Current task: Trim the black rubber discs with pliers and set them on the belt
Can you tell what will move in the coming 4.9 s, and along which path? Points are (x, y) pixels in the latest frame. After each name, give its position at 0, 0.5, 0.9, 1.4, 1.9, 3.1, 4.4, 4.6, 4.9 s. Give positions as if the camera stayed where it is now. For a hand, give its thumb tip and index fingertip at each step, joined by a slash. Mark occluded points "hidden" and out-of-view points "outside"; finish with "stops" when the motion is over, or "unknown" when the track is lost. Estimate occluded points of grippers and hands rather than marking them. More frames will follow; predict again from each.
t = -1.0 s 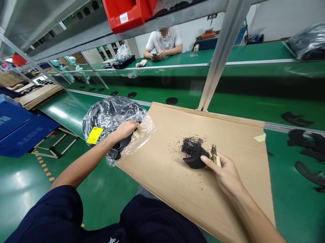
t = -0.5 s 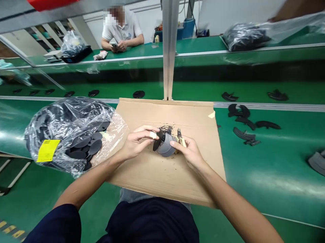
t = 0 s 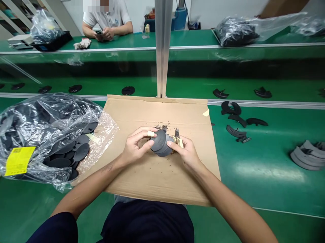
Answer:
pliers with yellow-taped handles: (178, 138) (177, 141) (178, 143) (175, 149) (174, 151) (171, 152) (171, 150) (172, 150) (172, 147)
black rubber disc: (158, 140) (159, 144) (159, 143) (156, 145) (155, 146) (154, 147) (153, 146) (152, 146) (150, 145)
left hand: (154, 139)/(157, 137) (158, 141)/(160, 131) (159, 141)/(161, 132) (160, 146)/(162, 137) (159, 147)/(161, 141) (158, 147)/(160, 143) (158, 147)/(160, 140) (158, 147)/(159, 140) (159, 148)/(156, 142)
right hand: (166, 140)/(169, 142) (163, 142)/(170, 146) (163, 141)/(168, 143) (166, 145)/(163, 144) (164, 149)/(161, 146) (163, 149)/(160, 148) (163, 148)/(160, 145) (164, 147)/(161, 144) (166, 143)/(163, 141)

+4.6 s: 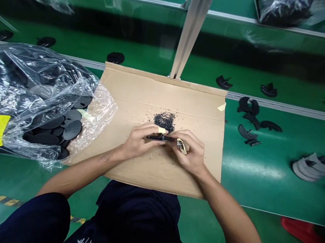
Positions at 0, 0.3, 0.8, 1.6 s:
pliers with yellow-taped handles: (181, 146) (182, 141) (174, 142) (174, 144)
left hand: (166, 140)/(168, 133) (167, 142)/(164, 134) (166, 145)/(165, 137) (167, 151)/(166, 140)
right hand: (172, 140)/(170, 137) (175, 136)/(172, 133) (171, 138)/(169, 131) (169, 142)/(167, 129)

